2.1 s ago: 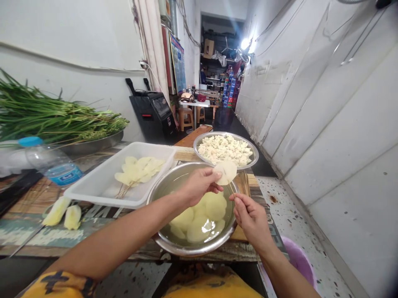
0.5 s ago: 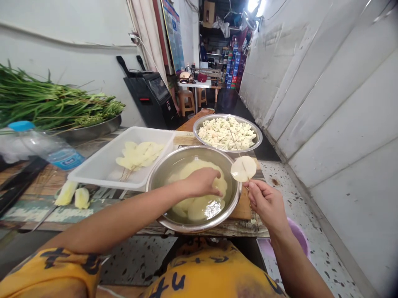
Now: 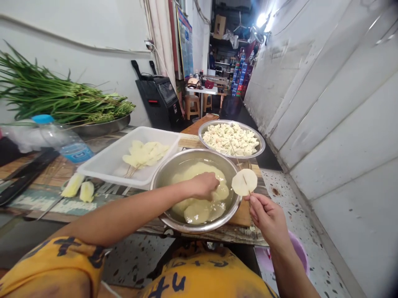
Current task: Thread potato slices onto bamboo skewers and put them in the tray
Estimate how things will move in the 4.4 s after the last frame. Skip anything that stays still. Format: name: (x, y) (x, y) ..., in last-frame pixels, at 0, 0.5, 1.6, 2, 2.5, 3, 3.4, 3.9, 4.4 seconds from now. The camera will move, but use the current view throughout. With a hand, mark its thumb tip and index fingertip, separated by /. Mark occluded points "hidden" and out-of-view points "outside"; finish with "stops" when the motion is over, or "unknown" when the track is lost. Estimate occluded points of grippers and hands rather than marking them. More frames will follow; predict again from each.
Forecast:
bamboo skewer: (244, 179) (234, 198) (234, 194) (239, 191) (238, 194) (235, 193) (235, 190) (250, 176) (249, 179)
round potato slice: (244, 182) (235, 201) (234, 197) (241, 196) (240, 198) (236, 197) (235, 193) (250, 181) (249, 185)
round potato slice: hidden (211, 158) (214, 160) (218, 158) (218, 158) (217, 157) (223, 163) (246, 160) (244, 165)
left hand: (211, 198)/(213, 191) (211, 152)/(212, 153) (214, 151)/(214, 153) (217, 156)/(218, 155) (215, 153)/(216, 153) (213, 154)/(217, 152) (221, 159)/(221, 158) (221, 184)/(220, 179) (217, 186)/(217, 184)
right hand: (251, 198)/(244, 199) (245, 216)/(240, 222) (244, 213)/(237, 216) (251, 211)/(243, 215) (249, 215)/(242, 209) (245, 214)/(238, 207) (244, 208)/(238, 204) (254, 199)/(248, 196) (255, 203)/(249, 200)

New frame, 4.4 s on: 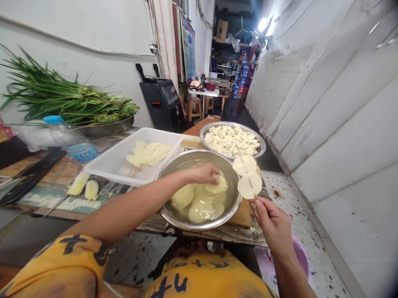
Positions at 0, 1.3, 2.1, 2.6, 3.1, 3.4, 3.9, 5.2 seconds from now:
bamboo skewer: (249, 180) (232, 189) (232, 188) (233, 186) (234, 185) stops
round potato slice: (250, 185) (235, 196) (235, 194) (236, 194) stops
round potato slice: (244, 166) (226, 178) (226, 178) (227, 177) (228, 175) stops
round potato slice: (216, 184) (212, 155) (213, 153) (216, 155) (218, 155) (219, 155) (221, 157) (221, 158)
left hand: (218, 186)/(218, 184) (213, 155)/(211, 155) (214, 157)/(210, 154) (217, 159)/(214, 157) (216, 155)/(215, 157) (215, 156)/(215, 155) (216, 153)/(217, 156) (218, 156)/(219, 157)
right hand: (255, 204)/(249, 200) (245, 210)/(238, 210) (245, 208)/(238, 209) (246, 207)/(240, 209) (246, 207)/(239, 207) (249, 209)/(242, 208) (251, 207)/(245, 203) (249, 208)/(242, 203)

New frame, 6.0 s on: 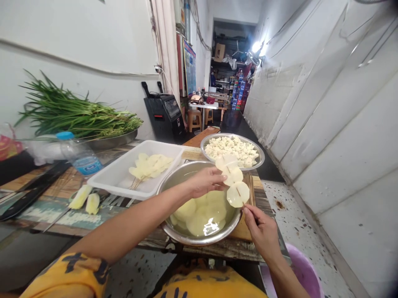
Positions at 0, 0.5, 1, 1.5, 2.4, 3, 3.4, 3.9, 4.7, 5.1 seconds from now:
bamboo skewer: (237, 190) (209, 151) (130, 165) hidden hidden hidden hidden hidden hidden hidden
round potato slice: (238, 195) (205, 149) (130, 158) hidden hidden hidden hidden hidden hidden hidden
round potato slice: (233, 175) (193, 138) (138, 148) hidden hidden hidden hidden hidden hidden hidden
round potato slice: (226, 162) (181, 129) (145, 137) hidden hidden hidden hidden hidden hidden hidden
bamboo skewer: hidden hidden hidden hidden (260, 187) (262, 185) (238, 205) stops
round potato slice: hidden hidden hidden hidden hidden (217, 188) (219, 174) (221, 169) stops
left hand: (229, 176)/(230, 176) (188, 143)/(189, 142) (147, 146)/(144, 146) (165, 161)/(160, 162) (215, 219)/(219, 207) (216, 200)/(224, 177) (218, 176)/(214, 173) (222, 174)/(218, 169) stops
right hand: (246, 211)/(240, 207) (247, 213)/(242, 208) (254, 216)/(252, 211) (260, 201)/(260, 200) (255, 193)/(257, 192) (266, 193)/(261, 195) (250, 226)/(242, 216) (248, 220)/(239, 211) (248, 222)/(240, 212) (246, 219)/(238, 211)

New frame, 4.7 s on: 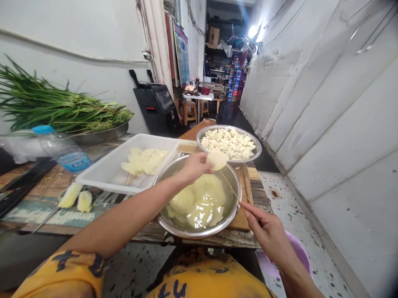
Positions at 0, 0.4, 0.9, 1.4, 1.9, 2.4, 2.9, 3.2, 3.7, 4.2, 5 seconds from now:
round potato slice: (217, 161) (219, 161) (219, 161) (225, 165) (220, 161) (225, 167) (223, 164) (222, 165) (223, 167) (222, 165) (222, 161)
left hand: (219, 165)/(213, 163) (220, 166)/(215, 163) (221, 166)/(217, 161) (226, 169)/(224, 165) (224, 163)/(222, 161) (227, 167)/(224, 166) (224, 164)/(222, 165) (226, 162)/(225, 165) (222, 164)/(222, 163) (219, 164)/(224, 162) (220, 160)/(224, 159)
right hand: (246, 213)/(238, 204) (244, 210)/(236, 203) (241, 206)/(233, 204) (240, 201)/(234, 196) (240, 203)/(233, 196) (236, 195)/(231, 188) (238, 198)/(231, 191) (241, 199)/(234, 194) (240, 202)/(233, 196) (237, 198)/(228, 194) (235, 192)/(230, 191)

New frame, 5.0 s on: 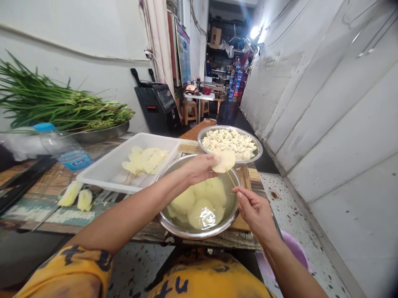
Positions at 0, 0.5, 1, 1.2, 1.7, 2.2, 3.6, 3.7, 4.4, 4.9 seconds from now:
bamboo skewer: (238, 190) (239, 195) (248, 221) (240, 203) (239, 191) (253, 216) (261, 225) (262, 227) (240, 191) (242, 199)
round potato slice: (224, 161) (229, 170) stops
left hand: (222, 161)/(226, 159) (230, 166)/(229, 169) (229, 168)/(228, 171) (227, 169)/(228, 172) (226, 167)/(227, 167) (229, 165)/(230, 167) (223, 165)/(227, 166) (223, 165)/(228, 166) (228, 166)/(225, 170) (229, 168)/(227, 169)
right hand: (237, 193)/(231, 192) (234, 189)/(228, 184) (233, 186)/(227, 190) (231, 191)/(228, 193) (234, 193)/(229, 186) (239, 189)/(229, 192) (242, 191)/(239, 192) (243, 192)/(240, 193) (243, 198)/(235, 187) (236, 192)/(230, 196)

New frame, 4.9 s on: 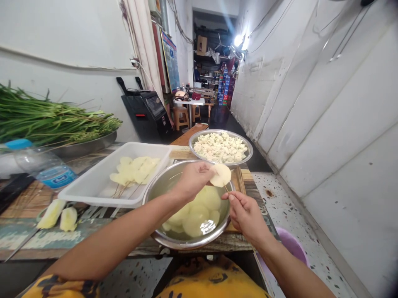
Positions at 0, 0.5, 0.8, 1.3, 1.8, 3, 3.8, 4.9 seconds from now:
bamboo skewer: (234, 200) (244, 218) (240, 212) (241, 197) (234, 193) (241, 196) (228, 201) (229, 191)
round potato slice: (220, 175) (221, 174) (218, 170) (215, 163) (221, 169) (239, 191) (230, 202) (235, 197)
round potato slice: hidden hidden hidden hidden hidden (211, 183) (205, 161) (209, 160)
left hand: (220, 171)/(218, 172) (219, 171)/(214, 175) (217, 166)/(213, 170) (212, 162)/(209, 166) (219, 169)/(215, 174) (212, 181)/(210, 180) (207, 159)/(202, 161) (207, 160)/(204, 160)
right hand: (228, 194)/(223, 198) (227, 189)/(225, 195) (225, 187)/(221, 194) (247, 210)/(242, 218) (241, 207)/(235, 216) (245, 206)/(240, 213) (237, 214)/(233, 223) (245, 210)/(243, 218)

